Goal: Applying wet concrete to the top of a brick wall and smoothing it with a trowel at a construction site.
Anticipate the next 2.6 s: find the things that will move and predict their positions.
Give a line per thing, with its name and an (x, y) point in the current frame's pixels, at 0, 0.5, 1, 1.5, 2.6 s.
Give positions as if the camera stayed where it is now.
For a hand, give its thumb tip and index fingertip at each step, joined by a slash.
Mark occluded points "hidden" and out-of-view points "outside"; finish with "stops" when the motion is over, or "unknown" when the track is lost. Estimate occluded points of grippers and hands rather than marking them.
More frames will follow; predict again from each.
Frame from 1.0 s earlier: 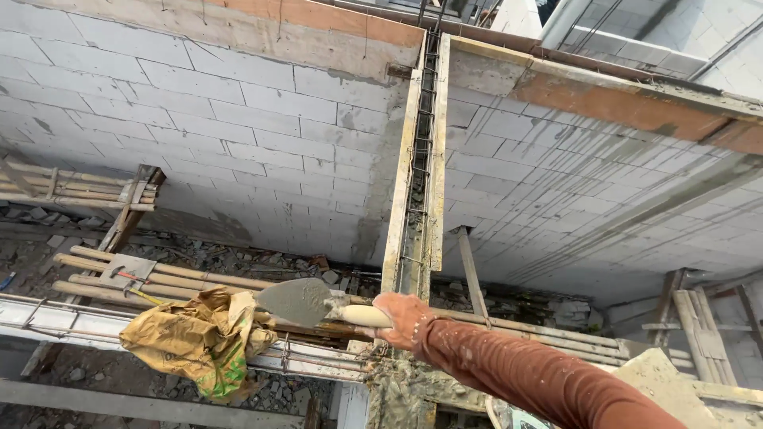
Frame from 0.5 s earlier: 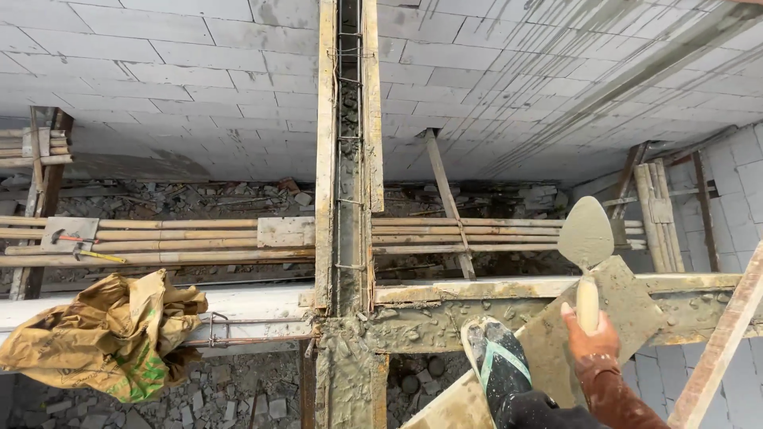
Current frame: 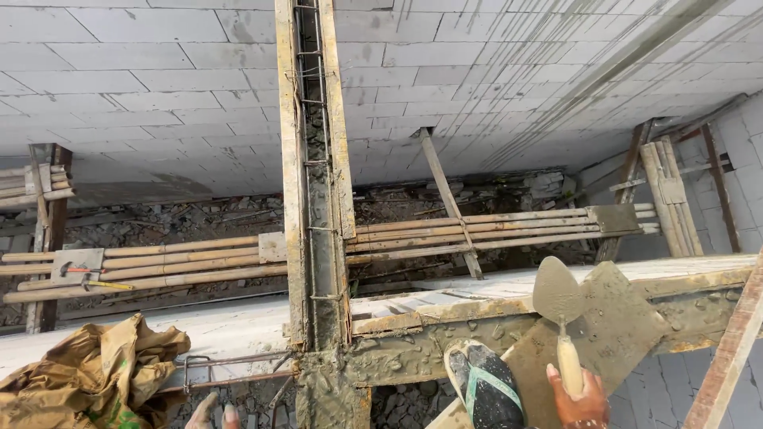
pointed steel trowel with wooden handle: (559, 302) (425, 317) (483, 287) (504, 295) (490, 289)
left hand: (226, 397)/(210, 392) (298, 362)/(266, 378) (257, 388)/(244, 397) (240, 401)/(232, 402) (233, 352)/(219, 363)
right hand: (548, 373)/(572, 373) (461, 368)/(468, 359) (501, 350)/(520, 344) (516, 351)/(540, 351) (502, 344)/(526, 345)

